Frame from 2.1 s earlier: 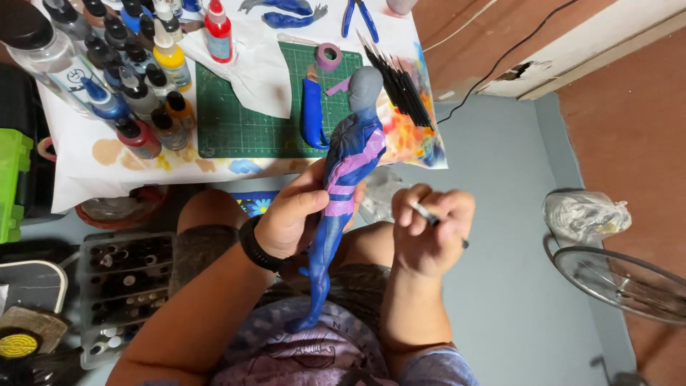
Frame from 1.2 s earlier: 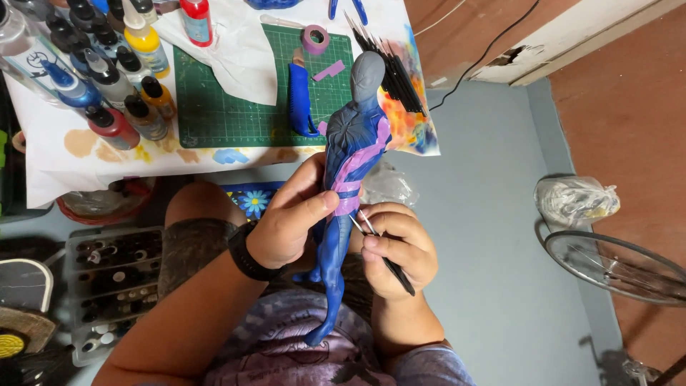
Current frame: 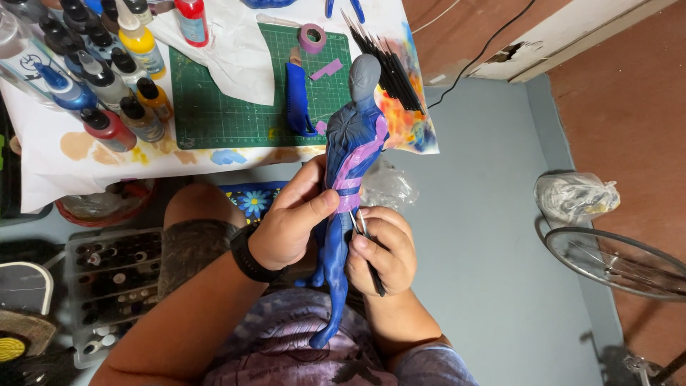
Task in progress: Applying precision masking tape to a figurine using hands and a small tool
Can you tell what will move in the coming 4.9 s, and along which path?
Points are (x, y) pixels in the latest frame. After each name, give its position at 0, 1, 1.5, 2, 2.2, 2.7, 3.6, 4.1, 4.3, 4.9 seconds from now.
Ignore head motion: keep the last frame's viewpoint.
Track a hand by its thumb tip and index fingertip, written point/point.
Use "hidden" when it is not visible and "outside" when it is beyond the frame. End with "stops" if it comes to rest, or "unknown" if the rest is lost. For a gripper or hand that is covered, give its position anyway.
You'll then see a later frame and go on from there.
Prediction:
blue and grey figurine: (343, 193) (346, 199) (351, 215) (350, 217) (348, 220) (351, 220) (345, 211) (347, 212) (343, 211) (329, 209)
black metal tweezers: (368, 253) (412, 243) (402, 243) (400, 241) (400, 240) (406, 242) (406, 232) (403, 232) (402, 231) (404, 239)
small piece of purple masking tape: (347, 204) (350, 211) (358, 221) (359, 223) (360, 226) (363, 227) (359, 218) (358, 222) (362, 224) (358, 229)
left hand: (331, 189)/(343, 152) (337, 195)/(348, 157) (352, 203)/(364, 181) (359, 207)/(368, 181) (358, 212)/(366, 178) (354, 228)/(352, 174) (349, 222)/(341, 170) (356, 222)/(351, 174) (351, 224)/(343, 176) (352, 233)/(348, 184)
right hand: (351, 247)/(354, 241) (414, 275)/(396, 236) (366, 245)/(372, 247) (364, 234)/(371, 240) (369, 242)/(374, 241) (375, 224)/(383, 242) (366, 222)/(383, 229) (372, 224)/(387, 231) (371, 225)/(386, 232) (365, 234)/(383, 240)

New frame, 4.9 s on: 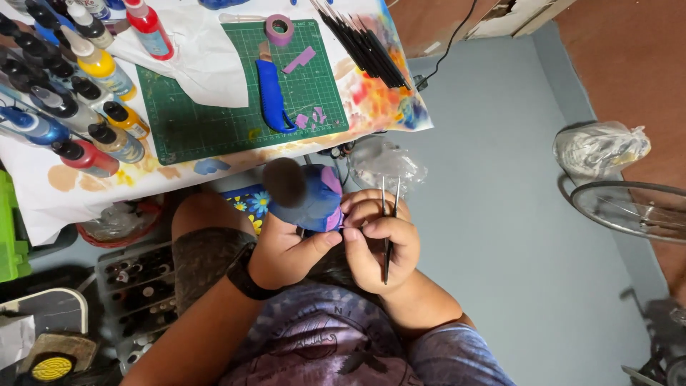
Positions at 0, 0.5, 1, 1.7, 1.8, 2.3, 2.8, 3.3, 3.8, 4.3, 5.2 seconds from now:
blue and grey figurine: (313, 208) (305, 210) (304, 211) (311, 227) (311, 229) (315, 234) (315, 234) (266, 250) (236, 216) (263, 182) (331, 159)
black metal tweezers: (388, 229) (387, 218) (387, 208) (387, 213) (386, 213) (388, 215) (387, 213) (419, 156) (344, 112) (349, 198) (373, 213)
small piece of purple masking tape: (342, 225) (345, 220) (344, 217) (345, 219) (343, 220) (346, 223) (346, 223) (382, 148) (348, 134) (311, 118) hidden
left hand: (341, 229)/(328, 180) (336, 230)/(329, 185) (343, 233)/(333, 204) (334, 234)/(311, 220) (331, 240)/(310, 225) (322, 249)/(314, 236) (315, 251)/(313, 238) (284, 257)/(271, 242) (253, 232)/(245, 195) (253, 194)/(266, 163) (326, 199)/(298, 141)
right hand: (348, 230)/(367, 233) (350, 222)/(365, 220) (351, 214)/(369, 208) (352, 218)/(366, 212) (353, 219)/(366, 213) (355, 218)/(367, 215) (354, 218)/(366, 215) (385, 150)/(405, 144) (334, 110)/(329, 104) (317, 200)/(327, 200) (342, 210)/(361, 195)

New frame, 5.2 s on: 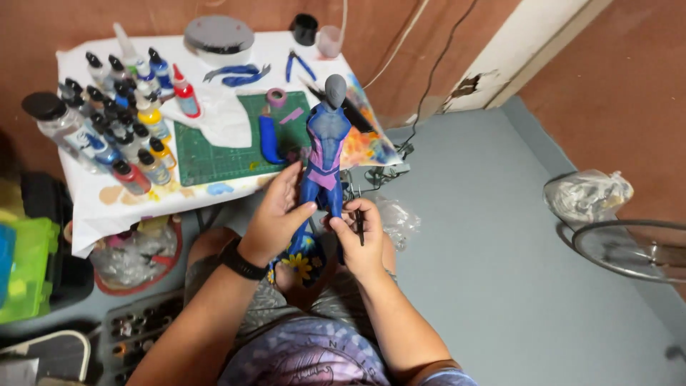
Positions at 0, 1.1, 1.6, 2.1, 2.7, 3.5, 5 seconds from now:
blue and grey figurine: (324, 175) (416, 221) (414, 231) (414, 249) (399, 250) (354, 240) (346, 216)
black metal tweezers: (359, 223) (441, 277) (437, 282) (435, 288) (425, 284) (393, 291) (383, 262)
left hand: (318, 204)/(298, 160) (231, 309)/(226, 289) (231, 309)/(227, 288) (229, 310)/(226, 289) (228, 309)/(224, 287) (329, 309)/(320, 251) (326, 252)/(325, 208)
right hand: (333, 219)/(349, 207) (423, 279)/(426, 263) (420, 283)/(417, 271) (422, 294)/(415, 278) (410, 290)/(408, 276) (373, 300)/(380, 287) (354, 263)/(370, 250)

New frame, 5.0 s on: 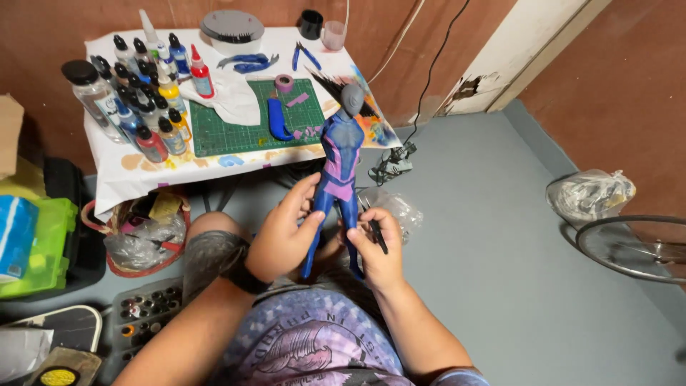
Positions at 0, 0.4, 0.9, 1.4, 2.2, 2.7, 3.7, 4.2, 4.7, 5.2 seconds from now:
blue and grey figurine: (338, 182) (321, 104) (306, 78) (298, 70) (297, 70) (285, 84) (248, 138) (244, 107) (246, 97) (241, 91)
black metal tweezers: (375, 227) (358, 157) (348, 142) (348, 149) (343, 176) (327, 191) (342, 96) (325, 100) hidden hidden
left hand: (319, 214)/(317, 173) (305, 134)/(302, 99) (299, 113)/(293, 76) (293, 107)/(283, 68) (289, 102)/(287, 60) (316, 130)/(300, 95) (260, 163)/(261, 143) (252, 130)/(248, 108) (254, 117)/(250, 92) (248, 111)/(250, 93)
right hand: (348, 229)/(363, 217) (332, 153)/(347, 143) (317, 134)/(339, 124) (321, 142)/(339, 130) (310, 167)/(331, 157) (299, 178)/(321, 168) (338, 96)/(337, 90) (317, 111)/(321, 98) (294, 113)/(296, 109) (297, 100)/(300, 101)

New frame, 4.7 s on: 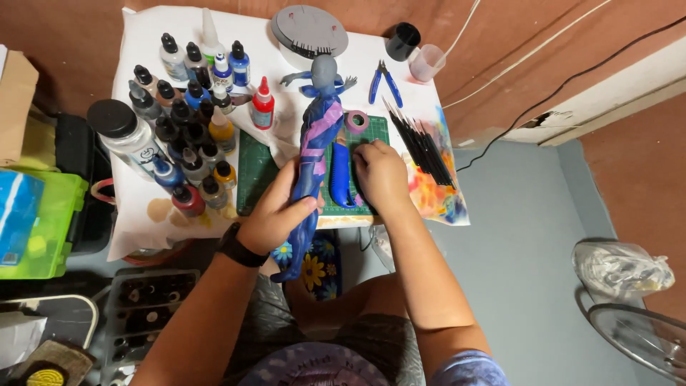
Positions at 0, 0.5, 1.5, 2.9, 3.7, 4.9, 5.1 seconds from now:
blue and grey figurine: (311, 163) (307, 158) (347, 194) (398, 243) (391, 238) (399, 255) (399, 255)
strip of purple masking tape: (373, 148) (366, 148) (420, 237) (477, 282) (465, 283) (449, 294) (452, 296)
left hand: (316, 195)/(316, 154) (311, 192)/(317, 158) (342, 231)/(350, 185) (401, 274)/(398, 225) (382, 257)/(389, 217) (401, 274)/(398, 224) (400, 276)/(397, 226)
right hand: (354, 158)/(357, 153) (363, 149)/(365, 151) (411, 225)/(403, 216) (420, 278)/(414, 262) (418, 293)/(412, 268) (417, 291)/(411, 275) (417, 291)/(410, 276)

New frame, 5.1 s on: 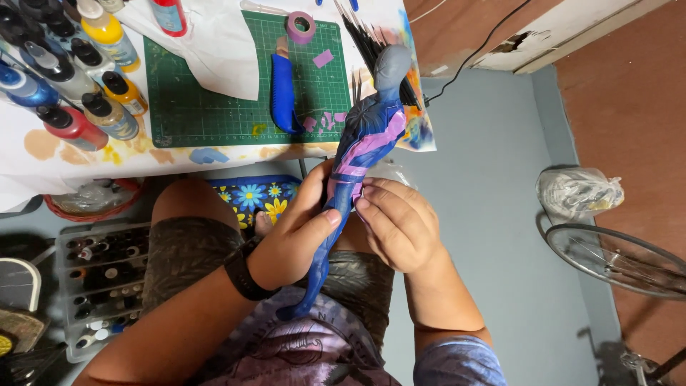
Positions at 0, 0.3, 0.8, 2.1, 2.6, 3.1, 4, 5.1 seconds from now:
blue and grey figurine: (346, 180) (347, 180) (347, 181) (348, 185) (341, 190) (335, 191) (333, 195) (335, 197)
strip of purple masking tape: (358, 198) (358, 198) (358, 199) (357, 201) (353, 214) (343, 213) stops
left hand: (346, 203)/(345, 148) (345, 204)/(346, 150) (343, 207)/(345, 153) (332, 214)/(340, 166) (326, 216)/(345, 172) (325, 213)/(337, 147) (325, 215)/(335, 149) (336, 218)/(339, 152)
right hand: (364, 217)/(356, 202) (362, 216)/(356, 200) (361, 216)/(354, 203) (365, 224)/(355, 209) (367, 256)/(355, 212) (352, 216)/(348, 221) (337, 217)/(342, 224) (336, 211)/(344, 223)

